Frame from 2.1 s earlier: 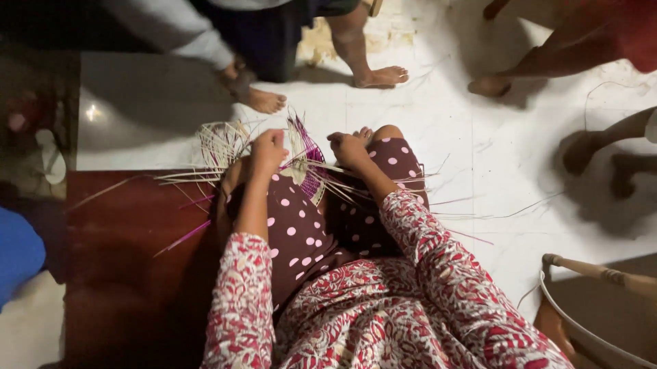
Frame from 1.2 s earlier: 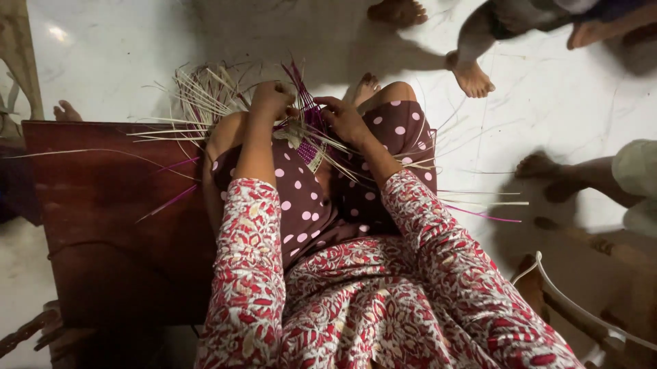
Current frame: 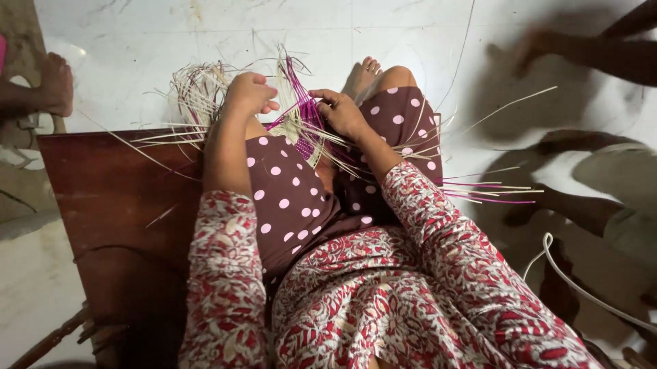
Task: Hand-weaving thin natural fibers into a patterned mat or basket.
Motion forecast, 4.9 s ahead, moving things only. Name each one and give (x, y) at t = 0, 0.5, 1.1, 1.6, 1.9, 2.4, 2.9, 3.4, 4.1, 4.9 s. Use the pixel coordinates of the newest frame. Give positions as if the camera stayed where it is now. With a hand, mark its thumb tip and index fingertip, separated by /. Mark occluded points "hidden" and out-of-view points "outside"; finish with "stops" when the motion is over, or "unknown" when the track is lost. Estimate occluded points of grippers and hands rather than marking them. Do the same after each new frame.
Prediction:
left hand: (275, 95)/(264, 83) (292, 95)/(290, 93) (288, 89)/(286, 80) (285, 84)/(284, 77) (286, 84)/(285, 77) (285, 84)/(282, 79) (280, 79)/(279, 75) (251, 50)/(253, 53) (273, 84)/(274, 84) (265, 96)/(262, 105)

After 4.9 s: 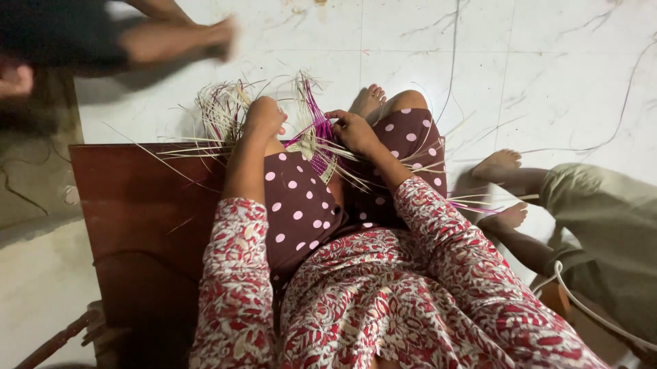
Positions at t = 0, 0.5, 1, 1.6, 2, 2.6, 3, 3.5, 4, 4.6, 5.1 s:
left hand: (285, 115)/(282, 122) (285, 114)/(288, 118) (287, 130)/(296, 128) (286, 136)/(289, 138) (294, 133)/(294, 135) (286, 130)/(289, 134) (293, 132)/(291, 135) (286, 131)/(292, 133) (293, 130)/(295, 131) stops
right hand: (334, 130)/(325, 118) (287, 126)/(288, 125) (290, 138)/(298, 131) (278, 103)/(282, 111) (290, 124)/(301, 124) (288, 139)/(298, 132) (289, 108)/(299, 109) (288, 140)/(299, 131) (295, 114)/(302, 113) (295, 139)/(304, 133) (285, 110)/(291, 116)

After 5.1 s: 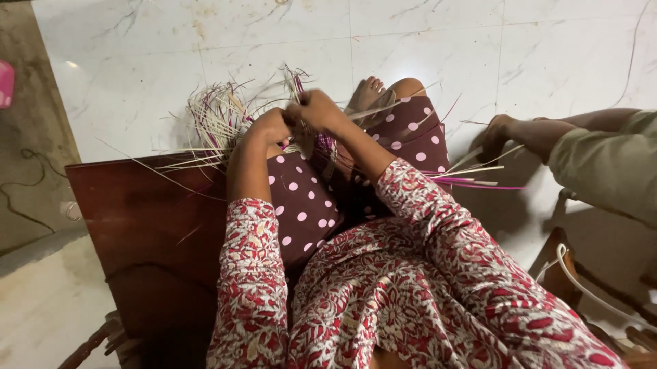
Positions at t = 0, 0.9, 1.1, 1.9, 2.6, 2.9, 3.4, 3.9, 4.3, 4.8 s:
right hand: (284, 115)/(291, 120) (289, 120)/(297, 126) (293, 118)/(302, 114) (289, 121)/(300, 126) (300, 143)/(313, 139) (289, 120)/(295, 118) (291, 141)/(301, 138) (291, 115)/(300, 115) (293, 139)/(304, 136) (305, 133)/(310, 128)

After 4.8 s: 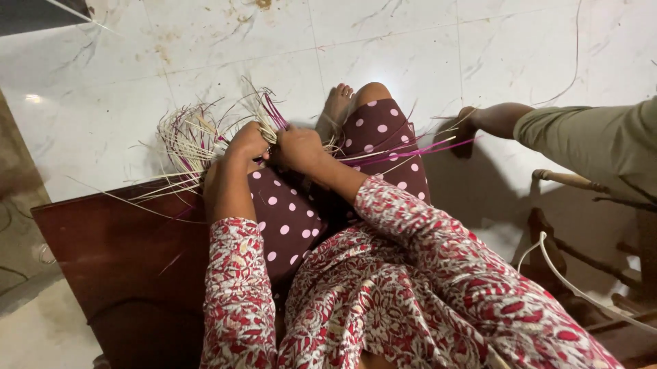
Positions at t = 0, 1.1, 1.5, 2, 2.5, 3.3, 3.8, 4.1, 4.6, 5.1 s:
left hand: (276, 140)/(273, 150) (274, 146)/(275, 149) (272, 145)/(272, 149) (271, 145)/(272, 146) (278, 142)/(281, 145) (279, 138)/(280, 145) (281, 142)/(282, 140) (275, 146)/(275, 148) (275, 140)/(279, 137) (286, 140)/(282, 144)
right hand: (280, 147)/(284, 141) (282, 138)/(289, 139) (280, 130)/(288, 123) (276, 155)/(291, 153) (292, 144)/(295, 141) (277, 136)/(289, 133) (290, 141)/(297, 141) (272, 130)/(277, 126) (283, 146)/(284, 143) (293, 136)/(302, 139)

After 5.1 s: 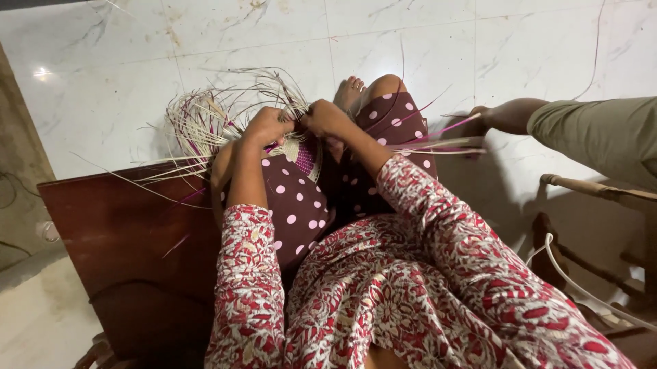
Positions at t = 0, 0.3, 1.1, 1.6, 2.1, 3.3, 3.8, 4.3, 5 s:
right hand: (302, 125)/(310, 128) (305, 128)/(304, 122) (285, 116)/(294, 116) (299, 119)/(302, 120) (294, 135)/(304, 133) (294, 126)/(302, 124) (300, 121)/(310, 125) (304, 124)/(311, 123) (297, 118)/(305, 113)

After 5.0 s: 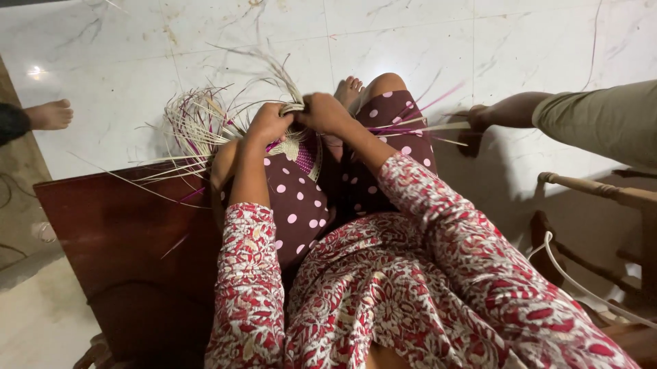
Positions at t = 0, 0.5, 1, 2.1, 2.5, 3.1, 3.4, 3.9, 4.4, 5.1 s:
purple and cream woven fiber piece: (302, 153) (302, 155) (301, 152) (301, 155) (302, 149) (299, 128) (296, 146) stops
left hand: (294, 120)/(293, 122) (294, 124)/(295, 124) (295, 121)/(295, 124) (300, 119)/(297, 102) (280, 96)/(284, 100) (291, 101)/(291, 96) (281, 94)/(283, 87) (246, 75)/(255, 69) (237, 65)/(252, 63) (182, 59)/(222, 62)
right hand: (295, 118)/(304, 113) (303, 124)/(311, 123) (299, 109)/(304, 105) (304, 119)/(315, 122) (296, 96)/(301, 84) (289, 157)/(281, 153) (323, 138)/(318, 136) (337, 164)/(328, 147) (335, 153)/(324, 146) (344, 173)/(346, 178)

